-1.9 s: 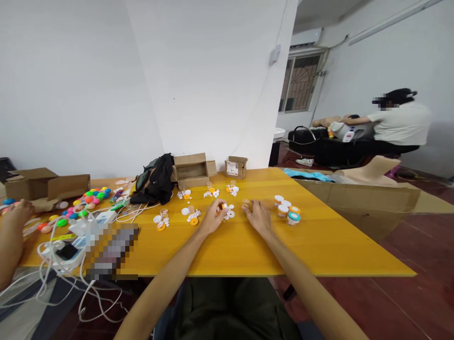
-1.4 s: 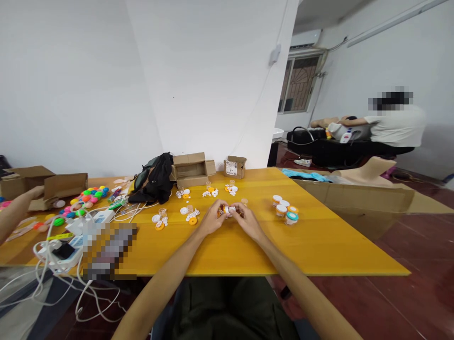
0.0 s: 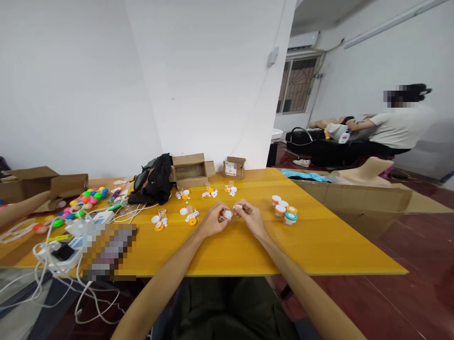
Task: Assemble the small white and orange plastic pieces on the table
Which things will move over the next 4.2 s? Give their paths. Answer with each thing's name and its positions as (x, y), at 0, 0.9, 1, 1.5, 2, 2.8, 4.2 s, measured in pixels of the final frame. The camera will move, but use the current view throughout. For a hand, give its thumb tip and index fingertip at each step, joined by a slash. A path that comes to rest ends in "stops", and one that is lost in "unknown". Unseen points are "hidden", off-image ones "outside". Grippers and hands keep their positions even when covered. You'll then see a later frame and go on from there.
orange round plastic lid: (219, 217) (218, 215) (218, 215) (218, 214) (218, 215) (220, 213) (218, 208)
white round plastic cap: (228, 214) (232, 225) stops
small white plastic disc: hidden (231, 212) (230, 213) (228, 212) (230, 212) (240, 203) (230, 207)
left hand: (228, 219)/(231, 213) (232, 216)/(234, 211) (231, 214)/(233, 213) (231, 212)/(229, 211) (233, 215)/(232, 212) (229, 212)/(233, 211) (231, 208)/(231, 206)
right hand: (233, 206)/(232, 207) (229, 214)/(228, 216) (228, 214)/(228, 216) (229, 209)/(228, 215) (231, 208)/(233, 218) (242, 201)/(239, 211) (232, 208)/(227, 206)

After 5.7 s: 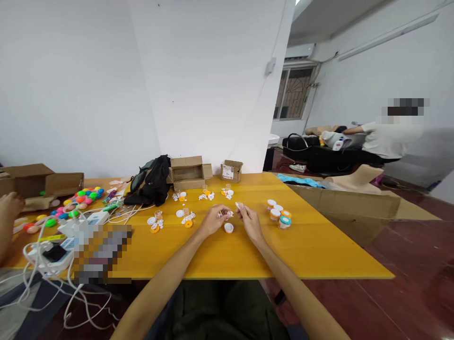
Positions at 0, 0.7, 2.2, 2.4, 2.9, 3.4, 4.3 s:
white round plastic cap: (228, 228) (228, 228) (229, 227) (227, 225) (224, 217) stops
left hand: (229, 215)/(232, 215) (235, 215)/(240, 217) (231, 235)/(232, 230) (229, 231)/(231, 227) (227, 222)/(228, 214) (228, 221)/(228, 216) (230, 223)/(228, 216)
right hand: (239, 203)/(235, 215) (244, 202)/(241, 206) (241, 217)/(237, 218) (237, 213)/(235, 216) (227, 218)/(224, 219) stops

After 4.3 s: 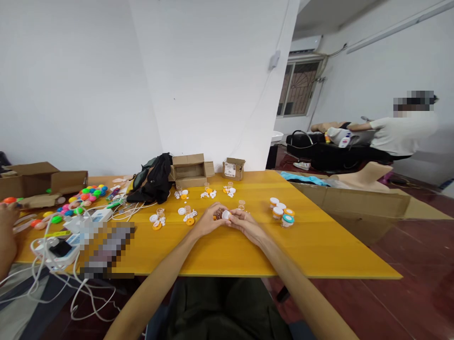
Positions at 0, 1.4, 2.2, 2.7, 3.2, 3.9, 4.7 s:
orange round plastic lid: (216, 216) (237, 207) (244, 202) (241, 205) (234, 212) (237, 218) (236, 218)
left hand: (232, 221)/(229, 214) (225, 210)/(227, 209) (239, 227)/(243, 226) (234, 215)/(238, 209) (228, 214)/(236, 214) (231, 220)/(234, 222) (232, 221)/(234, 223)
right hand: (229, 218)/(226, 215) (235, 210)/(235, 204) (240, 204)/(242, 198) (236, 208)/(237, 201) (229, 218)/(229, 209) (233, 223)/(231, 215) (233, 221)/(231, 215)

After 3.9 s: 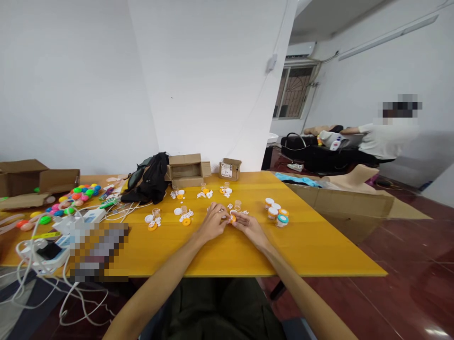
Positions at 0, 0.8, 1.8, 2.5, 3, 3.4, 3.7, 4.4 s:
orange round plastic lid: (233, 218) (232, 218) (235, 218) (244, 211) (236, 218) stops
left hand: (227, 221)/(230, 222) (228, 221)/(230, 223) (228, 220)/(231, 222) (231, 221)/(239, 220) (230, 218)/(239, 218) (230, 219)/(235, 221) (228, 220)/(234, 219) (229, 217)/(231, 219)
right hand: (229, 224)/(227, 215) (229, 222)/(228, 216) (232, 219)/(232, 214) (243, 213)/(243, 208) (234, 219)/(232, 213) stops

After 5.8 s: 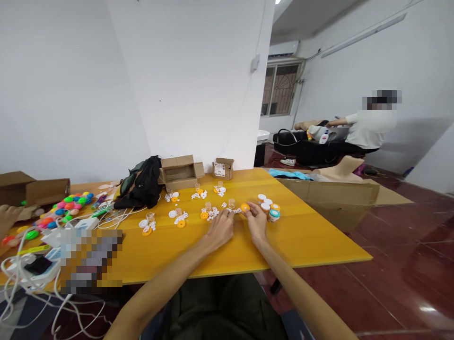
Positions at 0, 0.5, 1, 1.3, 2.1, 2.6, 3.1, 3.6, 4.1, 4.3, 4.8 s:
orange round plastic lid: (245, 207) (247, 208) (242, 206) (249, 205) (248, 204) (250, 204) (245, 205) (231, 215) (233, 214) (233, 214) (235, 208)
left hand: (228, 222)/(235, 217) (227, 218)/(231, 210) (233, 218)/(236, 209) (244, 222)/(239, 209) (244, 217)/(242, 209) (242, 212)/(241, 205) (236, 219)/(242, 205) (234, 220)/(235, 213) (235, 220)/(236, 213) (235, 218)/(236, 211) (234, 210)/(238, 207)
right hand: (244, 208)/(244, 204) (246, 209)/(245, 204) (241, 207)/(241, 203) (246, 205)/(247, 202) (246, 205)/(247, 202) (248, 204)/(248, 200) (242, 205)/(242, 202) (231, 213)/(231, 211) (236, 208)/(231, 213) (236, 208)/(231, 214) (234, 215)/(234, 211)

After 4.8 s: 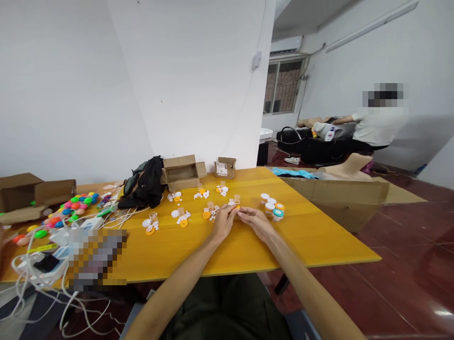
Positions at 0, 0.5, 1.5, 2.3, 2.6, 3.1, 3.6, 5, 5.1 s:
orange round plastic lid: (237, 207) (238, 208) (241, 217) (243, 216) (243, 215) (242, 215) (242, 215) hidden hidden
left hand: (236, 209)/(240, 207) (237, 209)/(241, 207) (240, 220)/(246, 221) (244, 223)/(247, 225) (244, 224)/(246, 227) (239, 219)/(242, 222) (232, 217)/(237, 220) (219, 202)/(223, 204) (218, 203)/(223, 205)
right hand: (237, 214)/(237, 211) (236, 214)/(237, 213) (249, 225)/(245, 230) (244, 222)/(246, 222) (243, 222)/(243, 221) (245, 218)/(246, 221) (241, 222)/(243, 225) (230, 202)/(229, 202) (230, 201)/(230, 200)

